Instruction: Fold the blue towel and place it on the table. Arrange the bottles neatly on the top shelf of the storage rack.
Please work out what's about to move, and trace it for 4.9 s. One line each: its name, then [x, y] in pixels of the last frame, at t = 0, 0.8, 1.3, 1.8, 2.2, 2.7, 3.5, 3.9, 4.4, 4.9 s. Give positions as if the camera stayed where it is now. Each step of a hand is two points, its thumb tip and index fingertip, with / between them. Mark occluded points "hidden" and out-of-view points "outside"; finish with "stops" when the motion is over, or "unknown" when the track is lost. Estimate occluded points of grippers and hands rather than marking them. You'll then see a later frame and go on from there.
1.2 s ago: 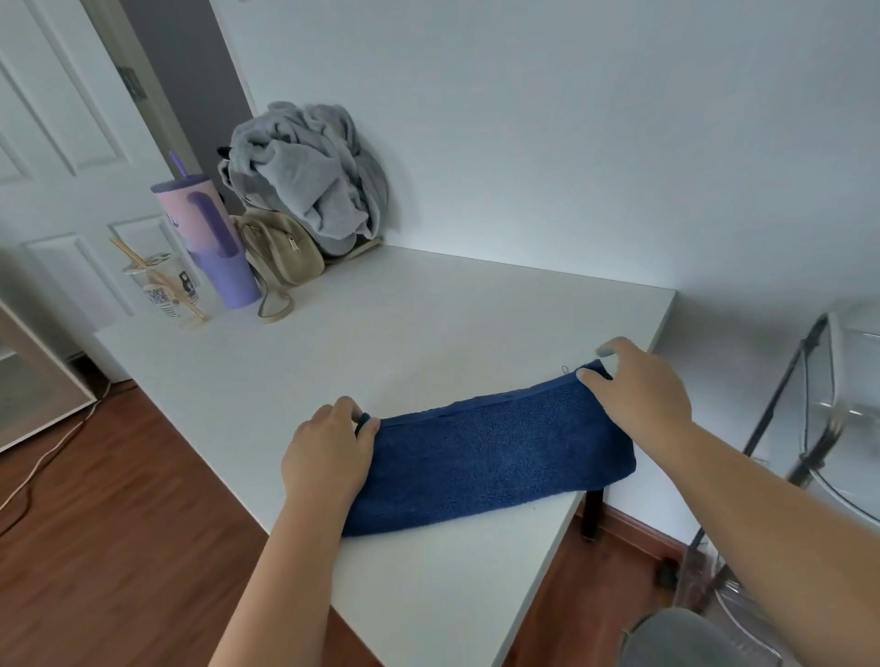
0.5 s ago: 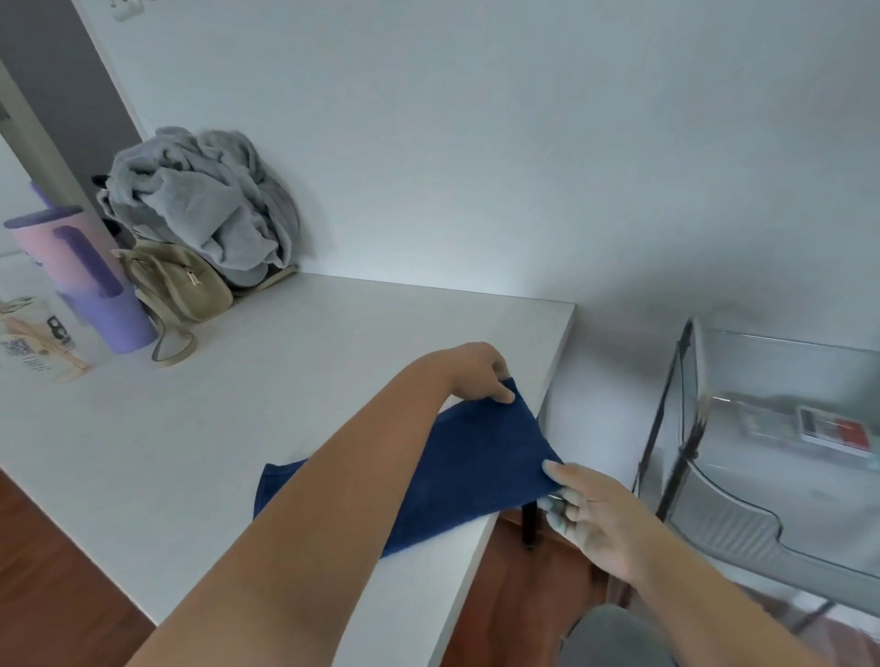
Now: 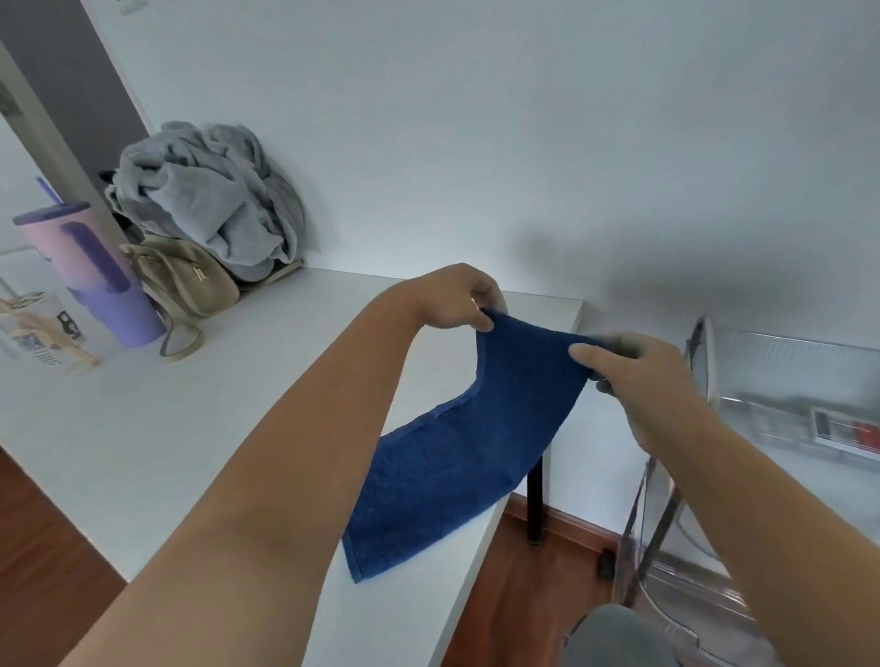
blue towel: [470, 447] [415, 469] [417, 476] [394, 527] [407, 542] [406, 568] [406, 568] hidden hidden hidden
translucent bottle of green liquid: hidden hidden hidden hidden hidden hidden outside outside outside [811, 361]
left hand: [484, 327]/[498, 321] [313, 459]/[335, 464] [347, 459]/[348, 436] [312, 537]/[318, 505] [405, 499]/[406, 449] [468, 462]/[465, 405] outside outside outside [829, 353]/[760, 301]
right hand: [575, 351]/[575, 340] [356, 551]/[347, 535] [362, 572]/[354, 552] [406, 651]/[387, 632] [427, 546]/[447, 461] [512, 481]/[508, 417] outside outside outside [813, 284]/[830, 229]

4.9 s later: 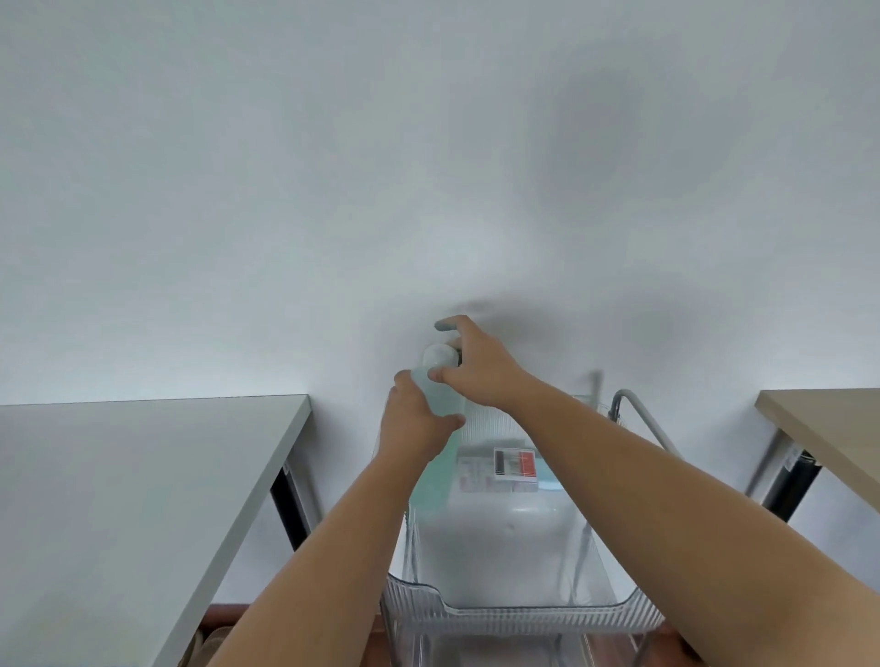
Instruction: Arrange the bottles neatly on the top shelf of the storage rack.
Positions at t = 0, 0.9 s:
left hand: [461, 418]/[418, 382] [438, 399]/[409, 367]
right hand: [429, 371]/[436, 325] [419, 367]/[421, 347]

